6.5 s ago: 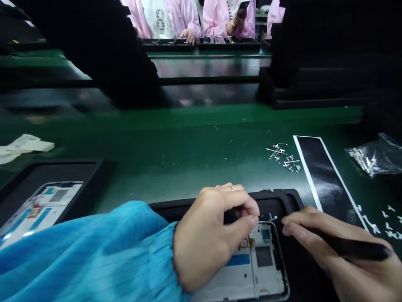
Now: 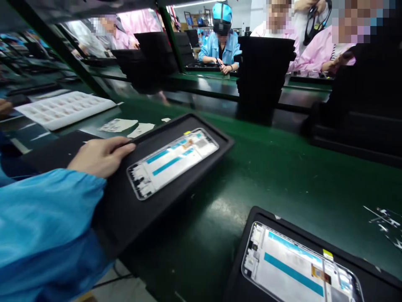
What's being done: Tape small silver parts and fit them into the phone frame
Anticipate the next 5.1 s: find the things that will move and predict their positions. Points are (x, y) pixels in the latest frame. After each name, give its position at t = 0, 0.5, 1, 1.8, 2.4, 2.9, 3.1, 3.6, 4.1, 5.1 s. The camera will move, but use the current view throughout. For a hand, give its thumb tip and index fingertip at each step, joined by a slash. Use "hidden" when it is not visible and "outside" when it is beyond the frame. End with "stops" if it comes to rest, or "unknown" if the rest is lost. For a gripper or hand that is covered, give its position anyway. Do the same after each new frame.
black foam tray: (163, 176) (176, 159) hidden hidden hidden hidden hidden hidden hidden hidden

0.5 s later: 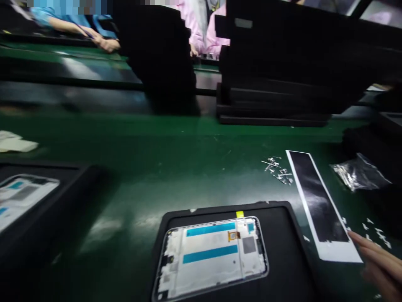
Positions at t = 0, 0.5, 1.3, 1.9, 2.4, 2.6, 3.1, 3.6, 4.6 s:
black tweezers: hidden hidden (353, 226) (379, 247) (401, 266) outside outside (399, 273) outside
small silver part: hidden hidden hidden (360, 251) hidden hidden hidden hidden (336, 239)

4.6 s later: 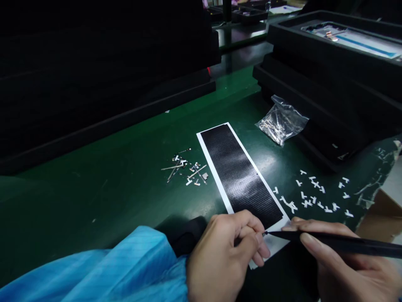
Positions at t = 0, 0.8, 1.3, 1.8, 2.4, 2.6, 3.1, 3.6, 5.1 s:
black tweezers: (336, 242) hidden hidden (337, 253) (358, 295) (342, 298) outside outside hidden
small silver part: (263, 234) (264, 236) (264, 238) (278, 223) (274, 270) (273, 277) hidden hidden (281, 270)
left hand: (262, 234)/(271, 250) (266, 234)/(271, 245) (270, 238)/(270, 247) (283, 226)/(285, 238) (278, 271)/(273, 282) (292, 291)/(290, 293) (256, 284)/(266, 299) (269, 268)/(273, 282) (284, 270)/outside

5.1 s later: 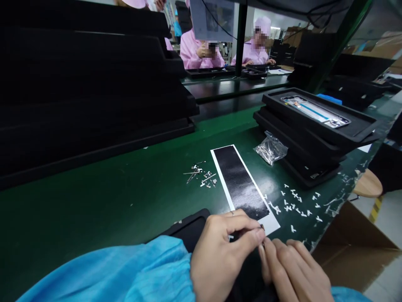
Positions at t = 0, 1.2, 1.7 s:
black tweezers: hidden (309, 230) (288, 243)
small silver part: (261, 227) hidden (237, 235)
left hand: (262, 227)/(268, 248) (263, 238)/(265, 253) (230, 232)/(236, 250)
right hand: (271, 275)/(266, 245) (281, 228)/(279, 242) (259, 229)/(257, 236)

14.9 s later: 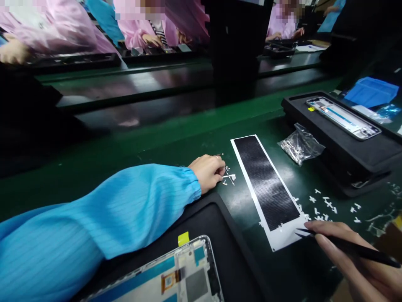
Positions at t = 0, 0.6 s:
left hand: (220, 176)/(218, 177) (228, 183)/(233, 182)
right hand: (327, 264)/(312, 242) (327, 261)/(319, 251)

